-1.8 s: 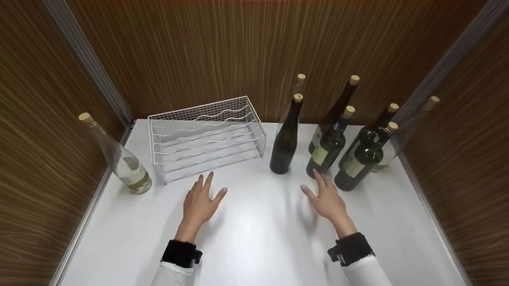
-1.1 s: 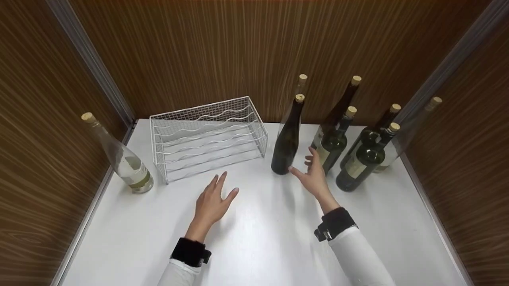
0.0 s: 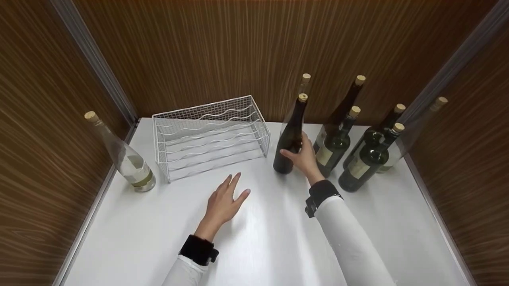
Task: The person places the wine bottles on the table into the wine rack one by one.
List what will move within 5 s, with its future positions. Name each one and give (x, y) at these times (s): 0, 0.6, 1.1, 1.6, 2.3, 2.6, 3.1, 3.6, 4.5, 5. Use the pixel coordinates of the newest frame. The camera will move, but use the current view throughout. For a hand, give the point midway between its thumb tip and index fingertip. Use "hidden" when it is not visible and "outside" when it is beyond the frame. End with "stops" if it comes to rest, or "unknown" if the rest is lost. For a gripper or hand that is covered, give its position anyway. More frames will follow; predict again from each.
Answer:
slender dark green wine bottle with white label: (290, 141) (291, 145) (284, 151) (271, 163) (262, 184) (260, 190) (260, 192) (259, 194) (228, 188) (210, 184)
left hand: (249, 179) (249, 177) (247, 165) (243, 162) (250, 176) (260, 192) (261, 203) (260, 205) (231, 200) (216, 196)
right hand: (294, 137) (293, 143) (285, 151) (278, 163) (267, 180) (265, 185) (265, 187) (269, 188) (271, 189) unknown

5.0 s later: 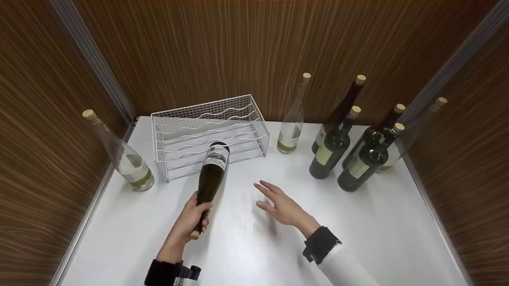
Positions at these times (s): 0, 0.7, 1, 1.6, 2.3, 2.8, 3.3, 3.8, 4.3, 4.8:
slender dark green wine bottle with white label: (209, 184) (204, 181) (201, 183) (186, 181) (177, 173) (178, 168) stops
left hand: (215, 195) (210, 192) (205, 195) (194, 193) (188, 184) stops

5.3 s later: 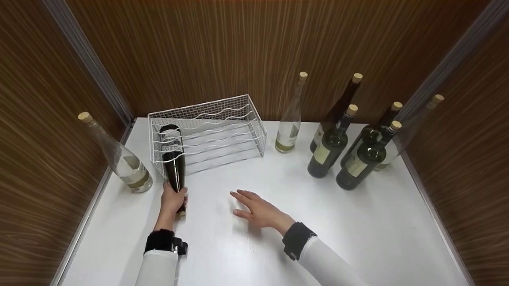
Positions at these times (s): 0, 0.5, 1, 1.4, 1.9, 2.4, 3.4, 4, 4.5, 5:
left hand: (181, 182) (180, 185) (194, 183) (212, 185) (229, 182) (243, 181) (256, 179) (261, 179) (264, 178) (265, 179)

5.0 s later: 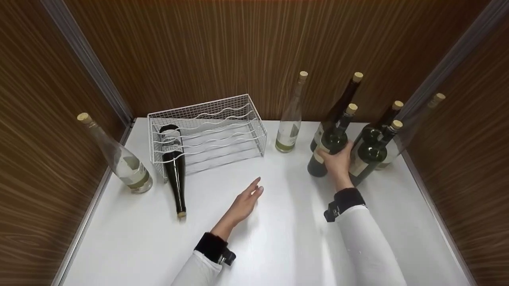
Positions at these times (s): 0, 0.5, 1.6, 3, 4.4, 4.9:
broad-shouldered green wine bottle with cream label: (331, 144) (327, 148) (300, 163) (284, 183) (263, 185) (243, 186)
left hand: (265, 179) (266, 179) (270, 175) (275, 199) (257, 212) (240, 213)
right hand: (336, 141) (330, 143) (304, 161) (281, 185) (280, 183) (274, 187)

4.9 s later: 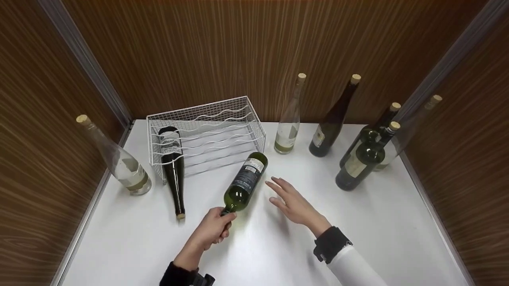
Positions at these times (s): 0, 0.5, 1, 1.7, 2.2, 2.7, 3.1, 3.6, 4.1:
broad-shouldered green wine bottle with cream label: (242, 188) (219, 180) (207, 177) (201, 176) (200, 170) (199, 163) (199, 161) stops
left hand: (239, 214) (223, 208) (217, 204) (216, 203) (215, 195) (213, 185) (213, 182) (213, 177) (208, 176)

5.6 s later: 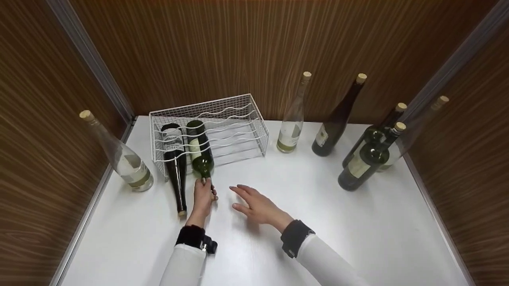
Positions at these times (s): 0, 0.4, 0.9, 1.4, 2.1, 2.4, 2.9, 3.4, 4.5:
left hand: (214, 177) (213, 176) (211, 175) (211, 174) (213, 174) (215, 175) (223, 176) (233, 175) (253, 179)

